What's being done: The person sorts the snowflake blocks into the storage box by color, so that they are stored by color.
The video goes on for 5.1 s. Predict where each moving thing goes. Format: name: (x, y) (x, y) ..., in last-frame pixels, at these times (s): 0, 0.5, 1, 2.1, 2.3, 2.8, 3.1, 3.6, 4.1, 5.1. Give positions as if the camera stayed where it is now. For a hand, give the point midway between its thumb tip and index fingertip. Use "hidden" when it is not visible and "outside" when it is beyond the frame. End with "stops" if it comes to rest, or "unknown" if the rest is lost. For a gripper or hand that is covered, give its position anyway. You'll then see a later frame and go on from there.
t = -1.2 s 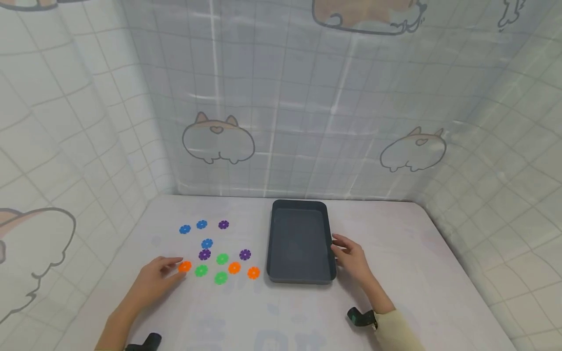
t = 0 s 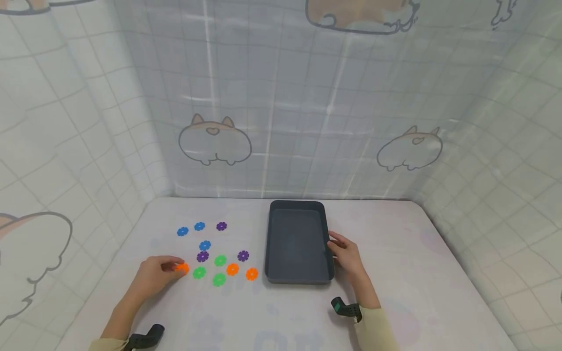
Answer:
orange snowflake block: (183, 268) (216, 245) (265, 229) (309, 213) (311, 211) (314, 213) (315, 215) stops
left hand: (175, 271) (206, 245) (255, 228) (299, 212) (302, 211) (304, 213) (305, 215) (306, 216) (308, 217) (287, 220)

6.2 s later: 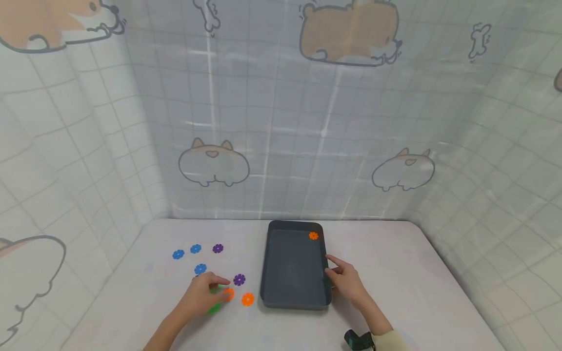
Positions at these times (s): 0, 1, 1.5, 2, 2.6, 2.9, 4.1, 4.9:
orange snowflake block: (228, 293) (234, 288) (251, 270) (268, 259) (278, 247) (287, 239) (299, 236) (299, 236)
left hand: (222, 294) (226, 290) (242, 269) (256, 257) (267, 245) (276, 237) (289, 236) (290, 236)

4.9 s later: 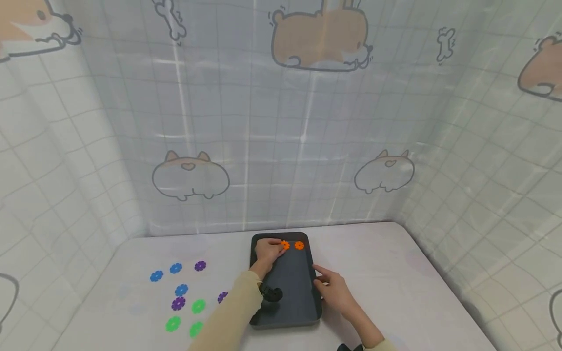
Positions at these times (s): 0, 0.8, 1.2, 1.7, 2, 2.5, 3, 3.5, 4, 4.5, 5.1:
left hand: (275, 245) (278, 247) (279, 247) (279, 247) (280, 248) (280, 248) (280, 247) (259, 256) (230, 292) (224, 312) (223, 323)

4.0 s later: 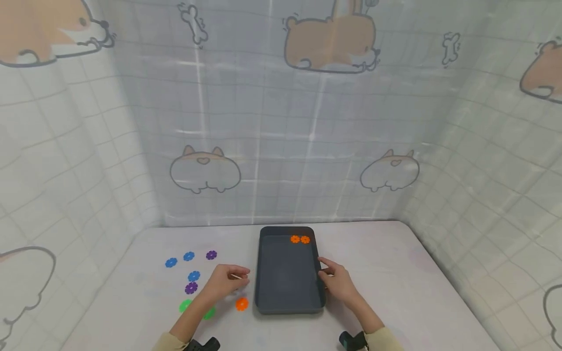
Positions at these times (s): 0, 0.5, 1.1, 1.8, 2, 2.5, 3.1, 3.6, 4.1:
orange snowflake block: (241, 304) (241, 304) (242, 304) (250, 284) (255, 273) (267, 252) (279, 232) (281, 231) (284, 233)
left hand: (241, 279) (235, 297) (234, 307) (241, 286) (244, 273) (256, 252) (269, 231) (272, 230) (275, 233)

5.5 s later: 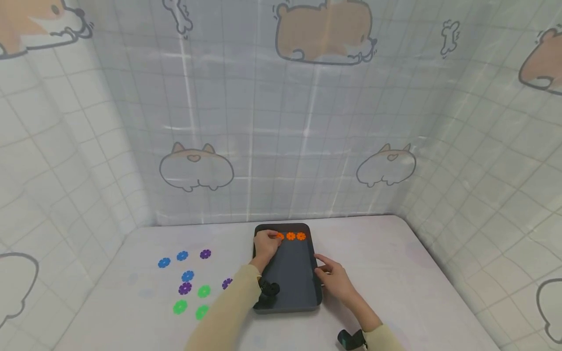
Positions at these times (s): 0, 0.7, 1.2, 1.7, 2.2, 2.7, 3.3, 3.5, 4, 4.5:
left hand: (272, 238) (272, 237) (273, 238) (274, 239) (273, 240) (273, 241) (273, 241) (275, 242) (251, 258) (200, 278)

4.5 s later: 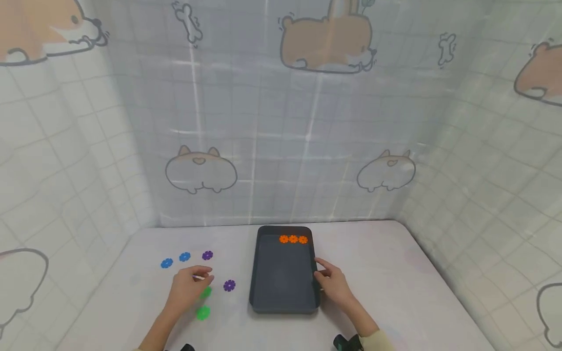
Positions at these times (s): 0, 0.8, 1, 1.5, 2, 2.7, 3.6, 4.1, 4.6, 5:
purple snowflake block: (187, 289) (187, 289) (187, 288) (187, 286) (218, 268) (270, 256) (299, 256) stops
left hand: (203, 277) (178, 291) (179, 292) (178, 290) (209, 269) (259, 255) (289, 256) stops

